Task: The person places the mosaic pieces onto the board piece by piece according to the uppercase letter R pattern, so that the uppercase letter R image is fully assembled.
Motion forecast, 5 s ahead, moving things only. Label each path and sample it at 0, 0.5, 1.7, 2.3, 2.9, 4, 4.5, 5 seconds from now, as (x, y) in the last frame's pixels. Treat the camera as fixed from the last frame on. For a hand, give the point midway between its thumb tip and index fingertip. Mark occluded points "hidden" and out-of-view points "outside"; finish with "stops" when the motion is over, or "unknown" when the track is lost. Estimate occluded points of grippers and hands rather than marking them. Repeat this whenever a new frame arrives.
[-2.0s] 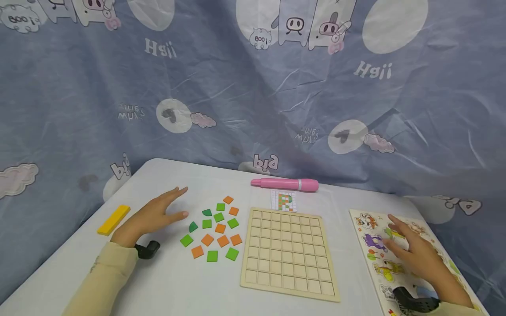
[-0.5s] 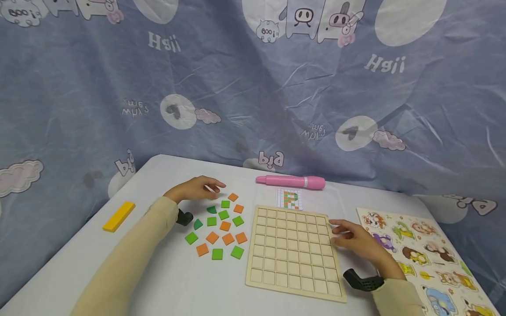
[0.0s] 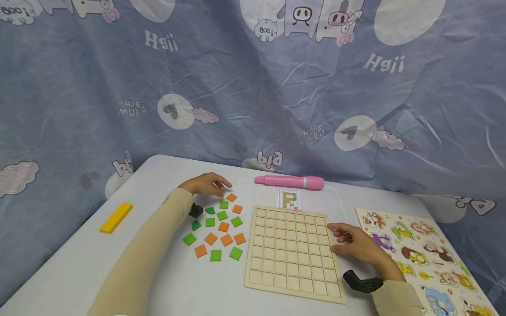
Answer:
orange square tile: (232, 197) (232, 197) (234, 193) (253, 195) (269, 207) (281, 222) stops
left hand: (232, 192) (234, 197) (238, 194) (255, 196) (273, 208) (284, 224) (284, 225) (280, 223)

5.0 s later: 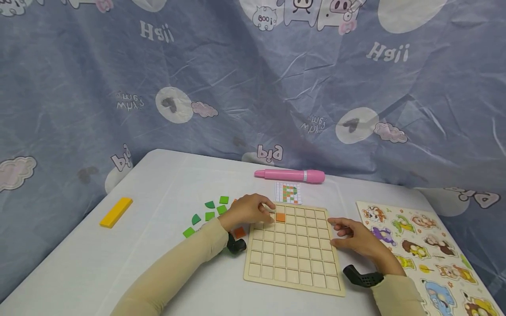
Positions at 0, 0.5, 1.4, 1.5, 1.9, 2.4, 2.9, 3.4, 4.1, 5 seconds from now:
light green square tile: (189, 233) (189, 233) (189, 233) (189, 233) (189, 233) (189, 233) (190, 231) (190, 219) (215, 204) (264, 204)
left hand: (280, 217) (255, 221) (196, 219) (194, 222) (190, 233) (191, 234) (191, 231) (191, 220) (217, 207) (268, 205)

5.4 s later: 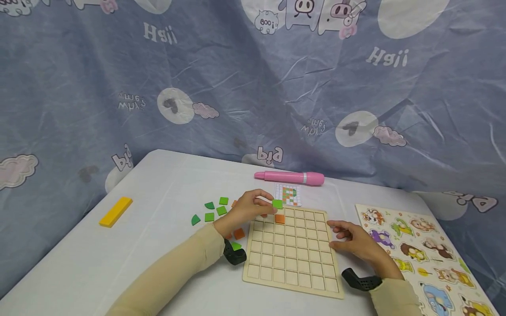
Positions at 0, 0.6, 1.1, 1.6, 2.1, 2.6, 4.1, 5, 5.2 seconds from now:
light green square tile: (277, 205) (289, 207) (291, 218) stops
left hand: (281, 205) (293, 209) (295, 218) (294, 223) (295, 221) (281, 206) (240, 205) (242, 201) (242, 197)

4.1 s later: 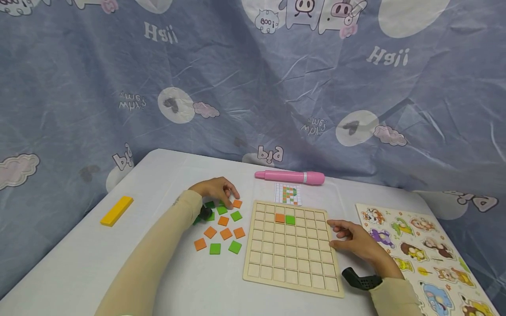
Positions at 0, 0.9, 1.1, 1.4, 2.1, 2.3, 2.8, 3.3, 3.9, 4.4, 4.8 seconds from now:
orange square tile: (237, 204) (239, 199) (239, 195) (248, 193) (277, 201) (283, 202) (295, 208) (300, 219) stops
left hand: (240, 204) (242, 200) (243, 197) (251, 195) (281, 203) (287, 204) (301, 210) (306, 221) (306, 224) (306, 219) (289, 216)

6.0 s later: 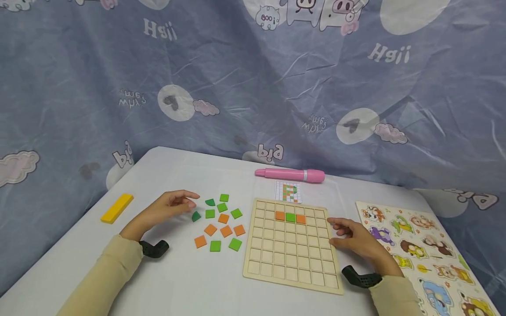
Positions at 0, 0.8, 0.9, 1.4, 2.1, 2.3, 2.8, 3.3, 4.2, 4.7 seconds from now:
dark green quarter-circle tile: (195, 217) (196, 216) (195, 216) (194, 216) (209, 205) (221, 203) (246, 203) (271, 207) (304, 213) (312, 216)
left hand: (201, 203) (201, 217) (201, 218) (199, 216) (215, 206) (227, 205) (251, 202) (276, 204) (310, 211) (317, 215)

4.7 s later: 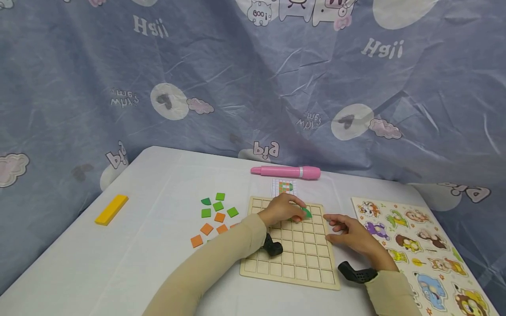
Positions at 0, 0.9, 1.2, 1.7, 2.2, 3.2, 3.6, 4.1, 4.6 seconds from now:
left hand: (313, 212) (310, 219) (311, 218) (309, 216) (286, 213) (228, 201) (222, 199) (211, 199) (209, 211)

